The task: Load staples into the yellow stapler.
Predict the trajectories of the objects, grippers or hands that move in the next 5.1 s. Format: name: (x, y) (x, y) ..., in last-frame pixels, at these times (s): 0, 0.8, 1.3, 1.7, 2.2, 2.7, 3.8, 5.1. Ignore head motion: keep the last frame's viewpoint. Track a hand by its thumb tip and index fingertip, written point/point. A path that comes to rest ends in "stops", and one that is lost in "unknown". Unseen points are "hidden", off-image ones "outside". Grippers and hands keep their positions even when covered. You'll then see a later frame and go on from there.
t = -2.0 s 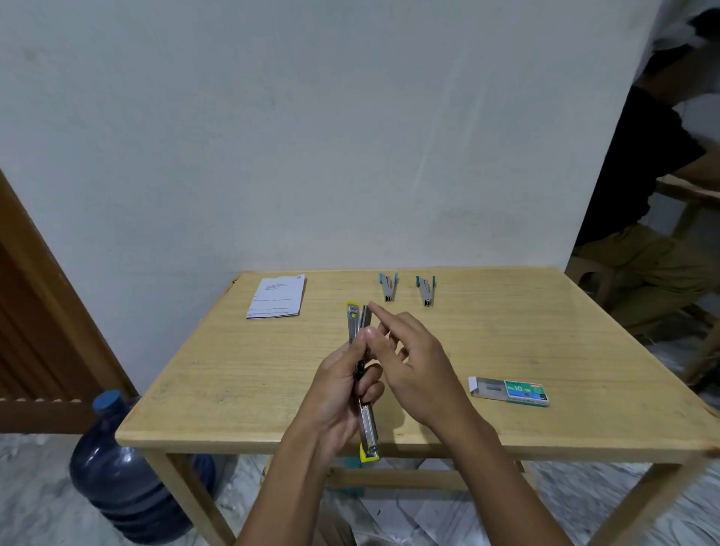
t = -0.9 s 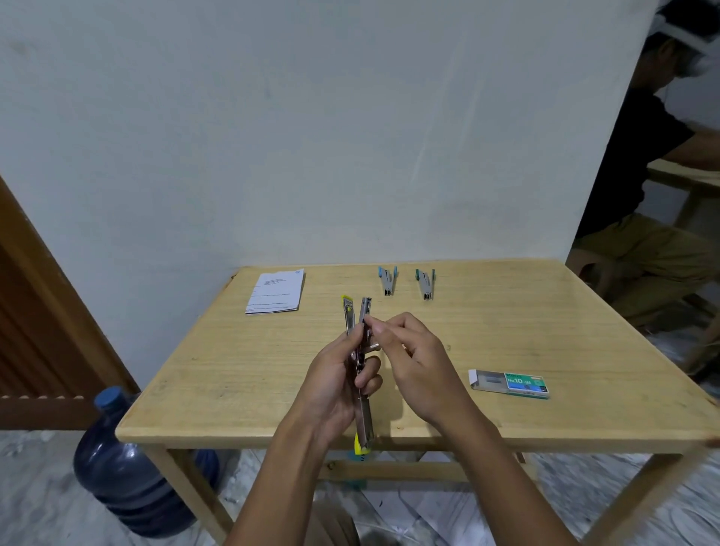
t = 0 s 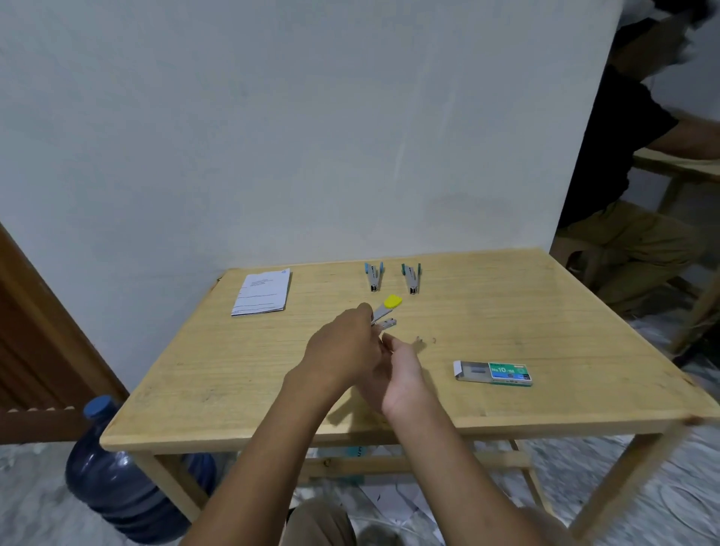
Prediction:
yellow stapler: (380, 315) (358, 365) (370, 374) (369, 373) (370, 374) (369, 375) stops
left hand: (374, 323)/(364, 332) (371, 325)/(380, 332) (375, 336)/(386, 340) (374, 335)/(384, 340) (375, 336)/(384, 341) (377, 336)/(392, 340) (373, 334)/(379, 355) (374, 336)/(381, 357)
right hand: (376, 335)/(363, 326) (441, 309)/(422, 309) (435, 317)/(424, 322) (475, 338)/(471, 339) (476, 364)/(478, 368) (451, 352)/(453, 349) (375, 339)/(374, 340) (381, 345)/(371, 351)

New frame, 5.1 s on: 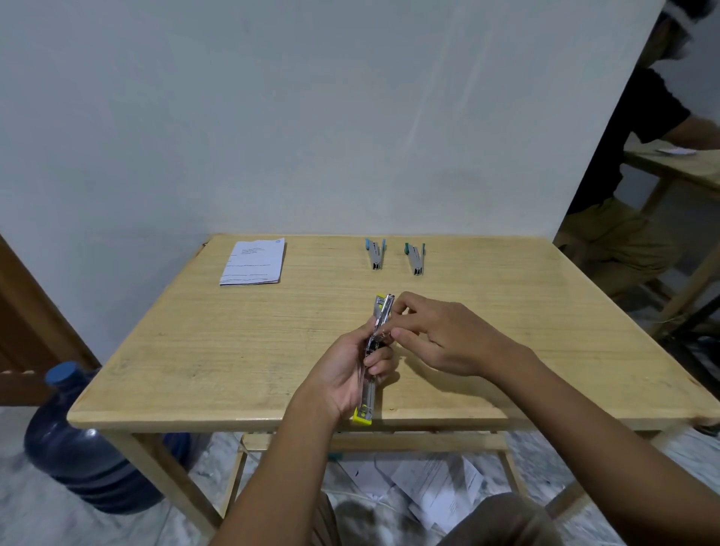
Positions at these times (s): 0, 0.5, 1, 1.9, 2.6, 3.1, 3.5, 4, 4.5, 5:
left hand: (382, 316)/(390, 339) (379, 318)/(391, 336) (378, 318)/(392, 335) (379, 319)/(387, 340) (381, 320)/(400, 328) (383, 319)/(399, 328) (385, 324)/(401, 335) (382, 320)/(397, 336) (388, 324)/(405, 331) (384, 323)/(405, 330)
right hand: (394, 327)/(379, 333) (400, 313)/(386, 304) (391, 312)/(382, 306) (387, 321)/(385, 322) (393, 327)/(397, 332) (393, 331)/(400, 337) (389, 325)/(393, 329) (389, 335)/(391, 338) (387, 342)/(383, 331) (392, 333)/(386, 314)

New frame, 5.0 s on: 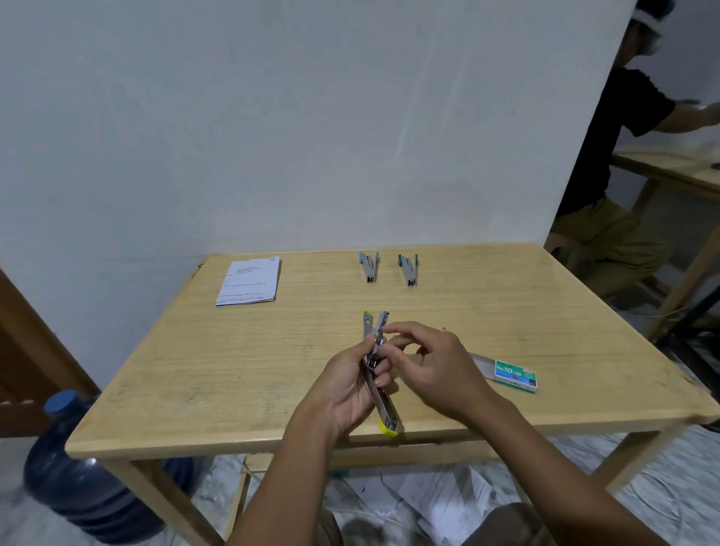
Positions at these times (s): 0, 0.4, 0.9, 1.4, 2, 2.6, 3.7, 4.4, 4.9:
yellow stapler: (375, 373) (374, 375) (369, 372) (369, 372) (369, 373) (369, 373) (363, 367) (390, 334) (389, 341)
left hand: (379, 337)/(401, 343) (381, 339)/(388, 345) (378, 338)/(387, 344) (373, 337)/(384, 347) (371, 337)/(384, 343) (372, 338)/(386, 342) (358, 333)/(375, 339) (386, 334)/(408, 339) (387, 333)/(417, 343)
right hand: (386, 347)/(380, 328) (385, 351)/(373, 346) (388, 338)/(376, 319) (378, 343)/(377, 341) (373, 338)/(367, 333) (372, 336)/(368, 336) (374, 416)/(362, 386) (397, 299)/(378, 322) (396, 307)/(380, 314)

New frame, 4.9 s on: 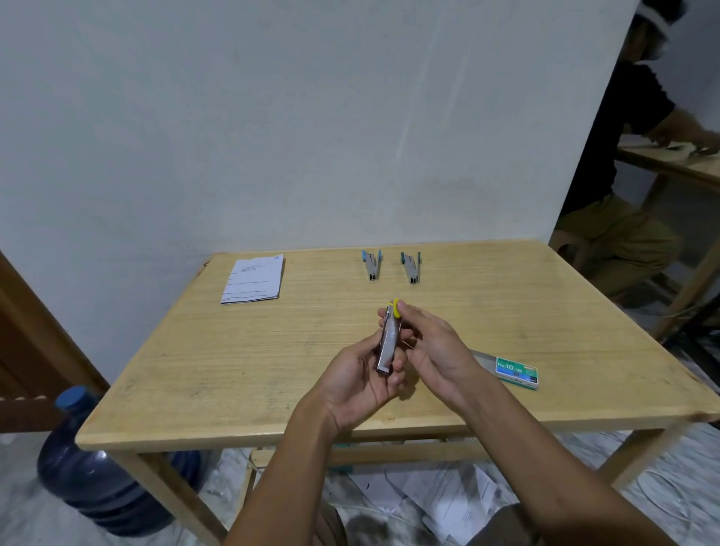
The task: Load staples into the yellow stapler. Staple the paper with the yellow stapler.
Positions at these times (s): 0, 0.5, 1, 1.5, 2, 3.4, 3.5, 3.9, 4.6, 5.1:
yellow stapler: (389, 338) (402, 318) (371, 294) (366, 297) (390, 281) (392, 316) (404, 314) (399, 334) (378, 347) (380, 351)
folded white printed paper: (253, 279) (253, 279) (257, 276) (255, 267) (315, 278) (322, 290) (336, 285) (330, 285) (326, 296) (327, 304)
left hand: (387, 329)/(417, 339) (368, 319)/(385, 334) (261, 281)/(228, 289) (250, 274)/(246, 277) (294, 297)/(308, 285) (316, 290)/(329, 281) (332, 297)/(344, 295) (339, 307)/(347, 315) (342, 314)/(345, 334) (343, 320)/(348, 339)
right hand: (396, 304)/(381, 310) (401, 277)/(390, 290) (358, 257)/(351, 278) (352, 259)/(348, 283) (351, 264)/(353, 275) (356, 303)/(355, 306) (366, 298)/(366, 305) (375, 307)/(377, 323) (367, 311)/(355, 330) (364, 319)/(351, 323)

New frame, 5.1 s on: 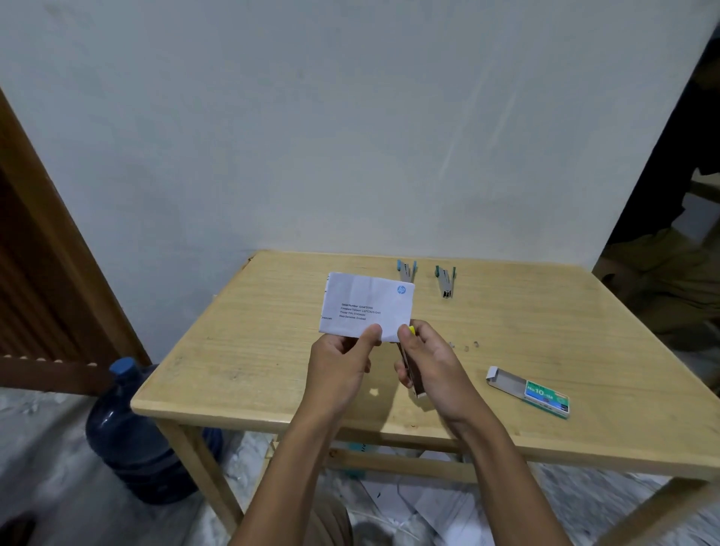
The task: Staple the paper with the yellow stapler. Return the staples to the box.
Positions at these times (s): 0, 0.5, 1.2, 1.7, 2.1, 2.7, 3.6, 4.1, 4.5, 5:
yellow stapler: (411, 358) (415, 363) (418, 370) (431, 357) (433, 347) (429, 327) (371, 284) (372, 277) (372, 269) (371, 268)
folded white printed paper: (367, 307) (373, 306) (376, 309) (358, 308) (365, 328) (316, 295) (279, 279) (280, 276) (284, 272) (284, 265)
left hand: (377, 325)/(380, 344) (381, 326)/(382, 343) (374, 323)/(381, 334) (363, 321)/(369, 323) (344, 325)/(317, 289) (304, 300)/(292, 288) (305, 292)/(289, 286) (294, 298)/(293, 300) (299, 291)/(301, 296) (311, 290)/(303, 280)
right hand: (399, 326)/(385, 329) (400, 328)/(387, 334) (393, 334)/(400, 352) (405, 313)/(397, 338) (393, 333)/(418, 350) (399, 311)/(395, 319) (371, 280)/(384, 258) (371, 290)/(378, 283) (372, 278)/(375, 281) (394, 307)/(396, 301)

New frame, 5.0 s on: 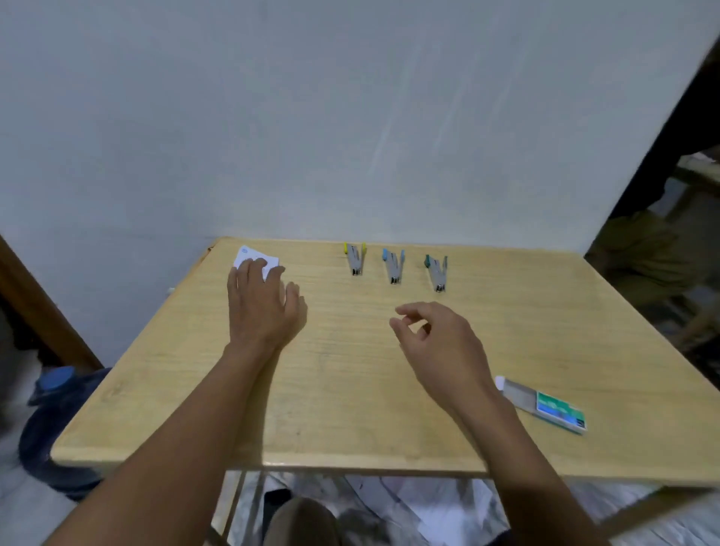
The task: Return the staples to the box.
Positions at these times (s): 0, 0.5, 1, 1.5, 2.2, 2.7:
folded white printed paper: (255, 263) (273, 283) stops
green and blue staple box: (550, 408) (556, 413) (547, 417) (551, 411) (547, 428) (531, 428)
left hand: (290, 291)/(279, 278) (487, 404)/(473, 396) (521, 417)/(527, 394) (502, 364)/(489, 336) (486, 432)/(503, 412) (488, 431)/(514, 418)
right hand: (394, 317)/(395, 308) (559, 425)/(561, 397) (544, 423)/(538, 393) (550, 417)/(543, 387) (552, 436)/(537, 395) (534, 432)/(517, 396)

